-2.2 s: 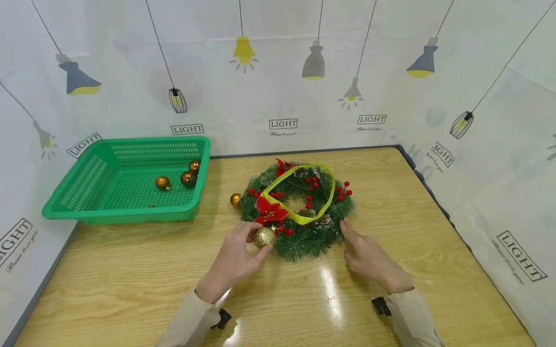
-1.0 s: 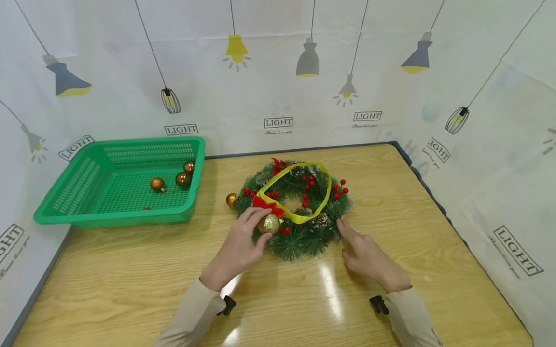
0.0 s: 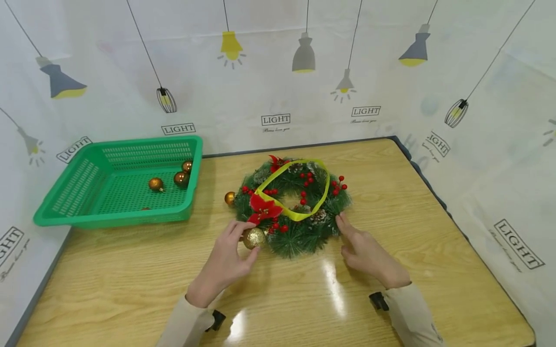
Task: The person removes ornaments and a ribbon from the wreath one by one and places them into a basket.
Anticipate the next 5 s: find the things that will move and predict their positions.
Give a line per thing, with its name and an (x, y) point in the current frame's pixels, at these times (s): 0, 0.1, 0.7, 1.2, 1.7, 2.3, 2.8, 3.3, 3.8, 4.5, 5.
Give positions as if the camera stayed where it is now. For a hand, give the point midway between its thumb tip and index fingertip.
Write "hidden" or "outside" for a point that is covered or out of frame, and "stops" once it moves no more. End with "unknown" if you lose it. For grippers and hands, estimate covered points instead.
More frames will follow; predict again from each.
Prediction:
gold glitter ball ornament: (254, 238) (255, 237) (265, 236) (262, 235) (258, 226) (258, 223) (260, 226) (267, 221) (267, 214) (261, 217) (261, 235)
left hand: (260, 234) (261, 233) (271, 234) (269, 233) (264, 225) (265, 221) (267, 222) (274, 218) (272, 210) (268, 214) (268, 231)

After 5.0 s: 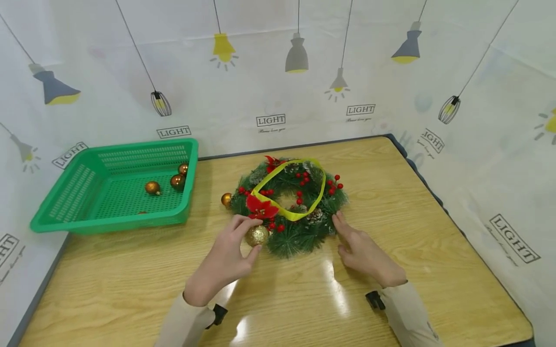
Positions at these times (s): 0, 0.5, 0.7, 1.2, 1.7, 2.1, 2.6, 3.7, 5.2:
gold glitter ball ornament: (257, 235) (268, 230) (272, 225) (271, 226) (278, 224) (279, 219) (276, 216) (227, 196) (155, 191)
left hand: (264, 232) (274, 226) (278, 222) (277, 222) (283, 221) (283, 218) (280, 213) (232, 195) (164, 188)

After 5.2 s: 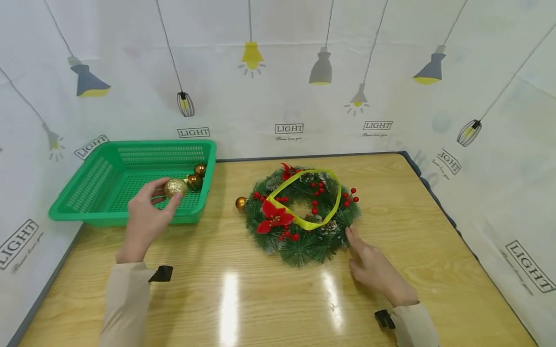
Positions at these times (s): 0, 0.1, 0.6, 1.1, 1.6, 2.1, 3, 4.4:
gold glitter ball ornament: (175, 189) (171, 189) (153, 190) (142, 187) (170, 196) stops
left hand: (183, 186) (178, 187) (159, 186) (148, 183) (150, 185) (184, 182) (241, 187) (248, 196)

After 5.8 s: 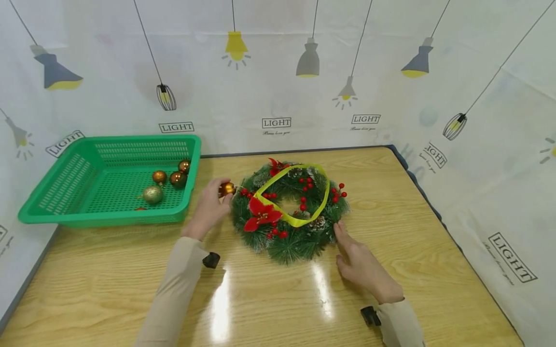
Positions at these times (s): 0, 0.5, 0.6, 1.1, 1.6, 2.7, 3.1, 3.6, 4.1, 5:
shiny orange ball ornament: (227, 189) (228, 187) (228, 186) (220, 181) (202, 177) (141, 180) (121, 184) (104, 188) (122, 179) (122, 179)
left hand: (235, 186) (236, 185) (235, 184) (228, 179) (213, 174) (166, 173) (153, 176) (137, 179) (132, 181) (177, 171)

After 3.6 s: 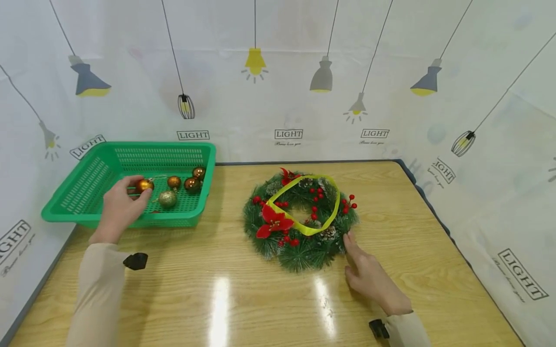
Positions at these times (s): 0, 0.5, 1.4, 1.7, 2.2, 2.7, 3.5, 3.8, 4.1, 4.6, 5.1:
shiny orange ball ornament: (145, 186) (157, 178) stops
yellow ribbon: (328, 225) (328, 225) (328, 225) (328, 225) (328, 225) (328, 225) (328, 225) (328, 225) (334, 213) (331, 214) (324, 197)
left hand: (155, 182) (150, 184) (194, 175) (205, 177) (242, 177) (280, 183) (317, 198) (324, 203) (332, 210) (332, 215) (323, 198)

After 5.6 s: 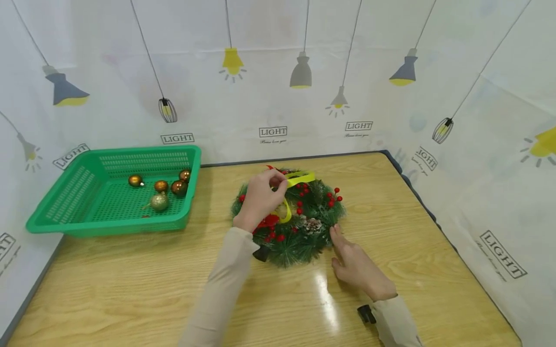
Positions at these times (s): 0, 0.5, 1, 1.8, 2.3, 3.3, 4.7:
yellow ribbon: (289, 181) (265, 174) (237, 166) (205, 162) (169, 164) (129, 173) (75, 125)
left hand: (288, 182) (263, 175) (233, 167) (192, 165) (156, 169) (107, 178) (50, 119)

